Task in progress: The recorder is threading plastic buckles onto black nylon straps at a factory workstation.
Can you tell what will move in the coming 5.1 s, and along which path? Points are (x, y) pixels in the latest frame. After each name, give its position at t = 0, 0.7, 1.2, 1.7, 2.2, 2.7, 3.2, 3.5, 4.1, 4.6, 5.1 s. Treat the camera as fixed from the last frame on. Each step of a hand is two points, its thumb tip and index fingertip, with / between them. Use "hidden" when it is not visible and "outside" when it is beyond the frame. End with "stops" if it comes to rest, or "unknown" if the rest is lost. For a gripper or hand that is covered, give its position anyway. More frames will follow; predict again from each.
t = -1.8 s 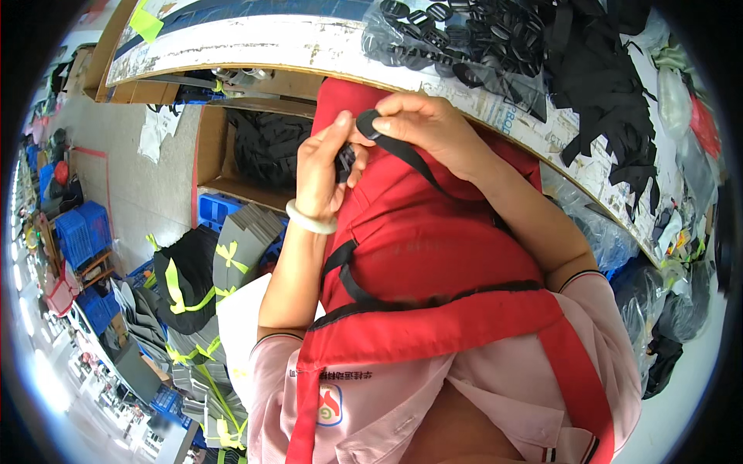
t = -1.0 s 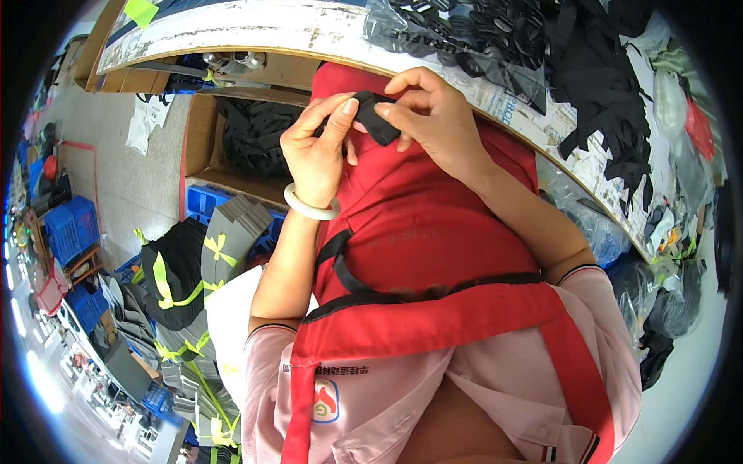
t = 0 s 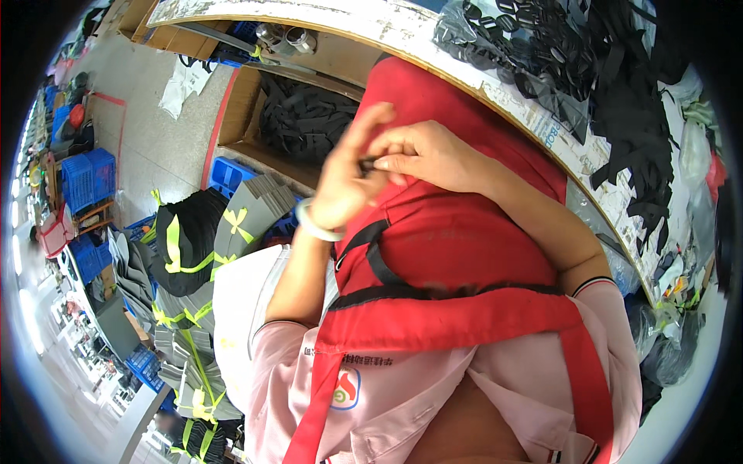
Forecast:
black nylon strap: hidden hidden hidden hidden (494, 176) (481, 178) (482, 173) (459, 129) (434, 119) hidden hidden
black plastic buckle: (367, 166) (437, 150) (444, 134) (443, 133) (447, 105) (441, 103) (439, 114) (440, 109) (429, 137) hidden hidden
black plastic buckle: hidden hidden hidden hidden hidden hidden (409, 148) (378, 143) (324, 138) (289, 136) (397, 111)
left hand: (376, 176)/(379, 106) (440, 156)/(439, 157) (437, 132)/(443, 138) (438, 134)/(444, 136) (443, 121)/(450, 106) (437, 117)/(438, 101) (425, 111)/(438, 110) (430, 111)/(437, 105) (409, 135)/(419, 130) (281, 144)/(284, 123) (400, 116)/(414, 113)
right hand: (389, 159)/(382, 157) (457, 146)/(461, 143) (619, 66)/(613, 51) (628, 66)/(622, 47) (467, 115)/(464, 143) (470, 96)/(455, 96) (454, 116)/(446, 115) (465, 117)/(464, 111) (449, 113)/(443, 122) (610, 74)/(603, 54) (521, 113)/(514, 100)

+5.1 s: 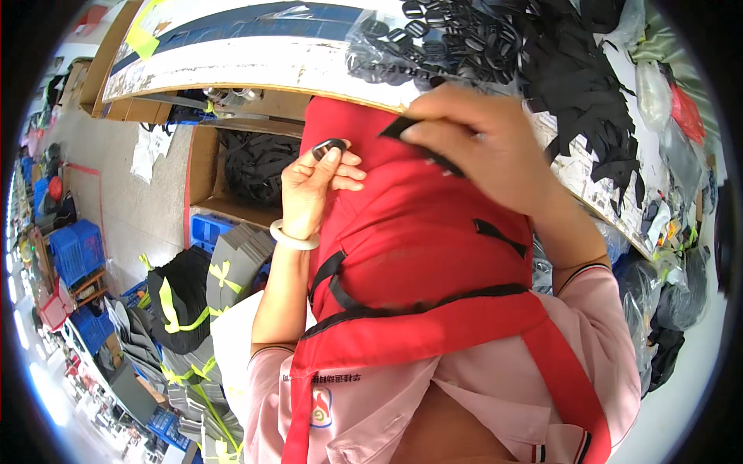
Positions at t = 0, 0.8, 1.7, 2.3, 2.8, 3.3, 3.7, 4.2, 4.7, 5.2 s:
black nylon strap: (432, 152) (407, 199) (401, 194) (357, 159) (366, 168) (341, 171) hidden hidden hidden hidden
black plastic buckle: (329, 148) (330, 167) (337, 161) (341, 152) (349, 155) (297, 199) hidden hidden hidden hidden
clear plastic bag of buckles: (439, 41) (439, 41) (439, 41) (439, 41) (439, 41) (439, 41) (439, 41) (446, 44) (456, 33) (442, 48)
left hand: (332, 152)/(345, 145) (321, 166)/(336, 150) (331, 159)/(348, 149) (335, 158)/(344, 152) (348, 165)/(347, 149) (287, 206)/(288, 191) (240, 191)/(226, 177) (448, 20)/(447, 3) outside (466, 14)/outside
right hand: (424, 126)/(416, 115) (356, 160)/(359, 172) (353, 150)/(348, 162) (363, 159)/(360, 156) (360, 155)/(365, 150) (355, 129)/(352, 137) (392, 146)/(390, 148) (461, 110)/(458, 107) (458, 115)/(456, 110) (454, 114)/(453, 109)

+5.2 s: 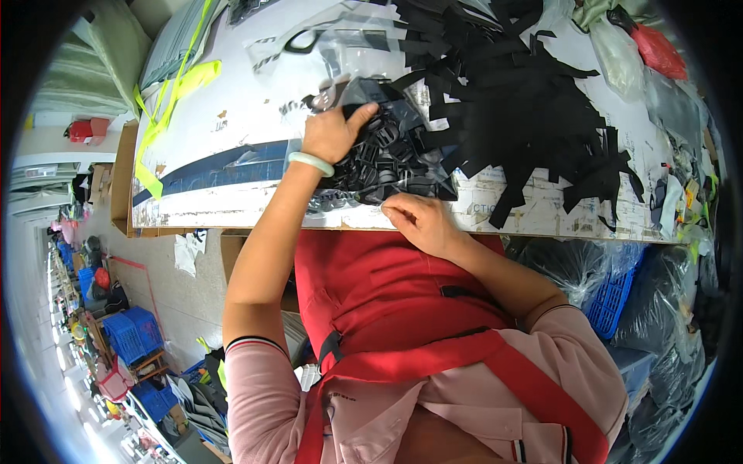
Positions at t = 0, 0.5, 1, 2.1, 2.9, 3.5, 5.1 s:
clear plastic bag of buckles: (374, 139) (366, 135) (357, 138) (329, 150) (324, 171) stops
handful of black plastic buckles: hidden (328, 122) (295, 122) (253, 164) (317, 236) (354, 293) (331, 278)
black plastic buckle: hidden hidden hidden hidden (315, 209) (366, 269) (329, 250)
left hand: (369, 107)/(342, 76) (338, 97)/(338, 93) (286, 96)/(293, 83) (240, 145)/(245, 135) (289, 204)/(310, 199) (365, 269)/(372, 273) (339, 260)/(336, 249)
right hand: (388, 214)/(387, 209) (389, 212)/(389, 207) (388, 212)/(388, 208) (330, 68)/(330, 52) (313, 205)/(325, 207) (367, 263)/(376, 264) (345, 257)/(349, 270)

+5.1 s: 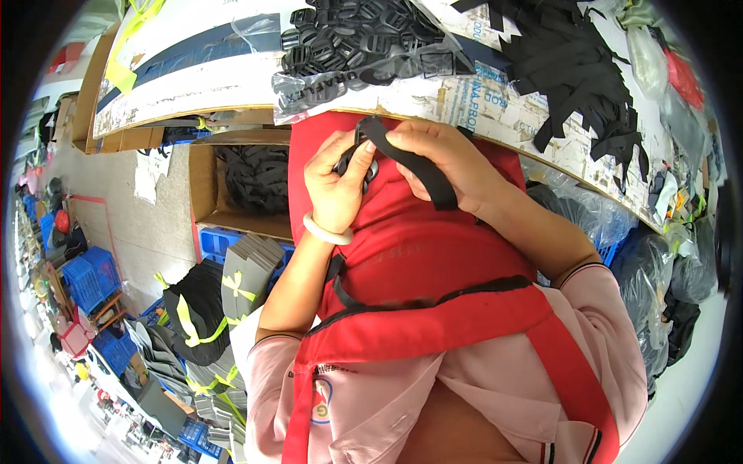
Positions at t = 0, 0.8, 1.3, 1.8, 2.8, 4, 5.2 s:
handful of black plastic buckles: (358, 168) (377, 189) (364, 195) (358, 186) (349, 211) (324, 206) (359, 186)
black nylon strap: (432, 180) (437, 193) (421, 206) (394, 173) (362, 157) hidden hidden
black plastic buckle: (368, 128) (395, 151) (382, 158) (374, 151) (372, 180) hidden hidden
black plastic buckle: hidden hidden hidden hidden hidden (352, 171) (379, 130)
left hand: (374, 145)/(371, 132) (348, 144)/(394, 151) (363, 162)/(382, 161) (367, 159)/(373, 155) (365, 191)/(367, 184) (323, 177)/(332, 158) (376, 153)/(378, 141)
right hand: (396, 134)/(396, 154) (411, 150)/(399, 150) (396, 165)/(391, 161) (397, 163)/(400, 167) (371, 146)/(367, 153) (360, 159)/(359, 170) (404, 149)/(403, 163)

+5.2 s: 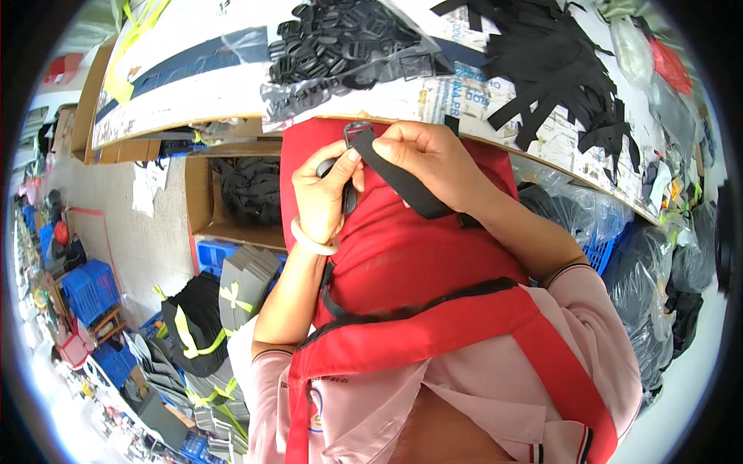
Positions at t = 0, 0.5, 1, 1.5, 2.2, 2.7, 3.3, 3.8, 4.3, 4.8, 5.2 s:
handful of black plastic buckles: (341, 188) (334, 184) (337, 193) (333, 184) (250, 240) (324, 229) (337, 206) (333, 200) (317, 189) (349, 185) (359, 173)
black nylon strap: (418, 195) (412, 195) (401, 197) (354, 119) (264, 189) hidden hidden hidden hidden hidden hidden
black plastic buckle: (359, 132) (347, 137) (353, 160) (349, 142) (240, 214) hidden hidden hidden hidden hidden hidden
black plastic buckle: hidden hidden hidden hidden hidden hidden (344, 169) (337, 164) (350, 168) (357, 152) (365, 141)
left hand: (356, 154)/(358, 143) (351, 157)/(347, 146) (342, 160)/(356, 157) (346, 151)/(345, 144) (237, 227)/(233, 216) (332, 200)/(304, 160) (341, 180)/(338, 159) (340, 173)/(342, 166) (301, 156)/(322, 158) (352, 152)/(360, 160) (355, 141)/(367, 149)
right hand: (380, 146)/(380, 161) (366, 130)/(360, 148) (363, 160)/(357, 157) (362, 152)/(363, 136) (279, 157)/(281, 162) (309, 207)/(306, 204) (346, 160)/(340, 159) (353, 155)/(351, 155) (353, 151)/(354, 156) (448, 128)/(442, 118) (527, 107)/(525, 89)

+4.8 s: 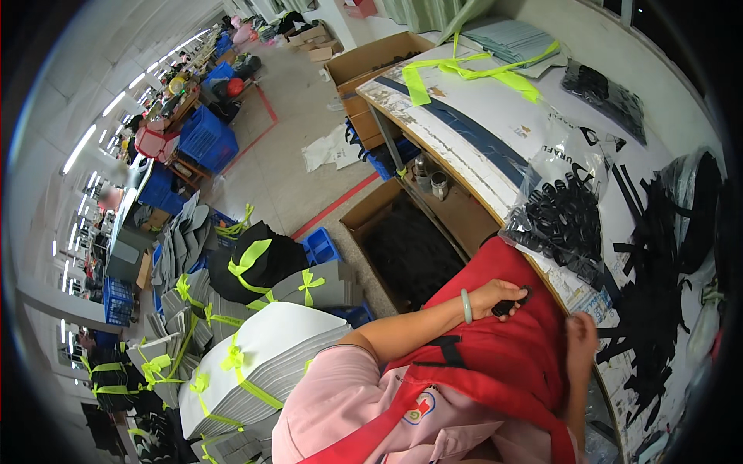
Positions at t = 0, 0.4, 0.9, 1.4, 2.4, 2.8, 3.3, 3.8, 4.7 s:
handful of black plastic buckles: (503, 307) (509, 307) (502, 305) (502, 303) (501, 309) (507, 310) (503, 290) (498, 270) (500, 269)
black nylon strap: hidden hidden hidden hidden hidden (536, 318) (551, 288) (532, 303) (531, 308)
black plastic buckle: (525, 295) (530, 293) (522, 288) (520, 282) (524, 294) (533, 289) (518, 263) (518, 257) (522, 262)
left hand: (523, 292)/(521, 300) (526, 288)/(526, 298) (518, 282)/(524, 291) (515, 278)/(520, 285) (523, 291)/(519, 301) (529, 296)/(533, 297) (514, 269)/(514, 276) (516, 266)/(519, 258) (512, 268)/(517, 262)
right hand: (572, 324)/(574, 316) (614, 348)/(622, 335) (619, 325)/(624, 316) (632, 311)/(636, 297) unknown

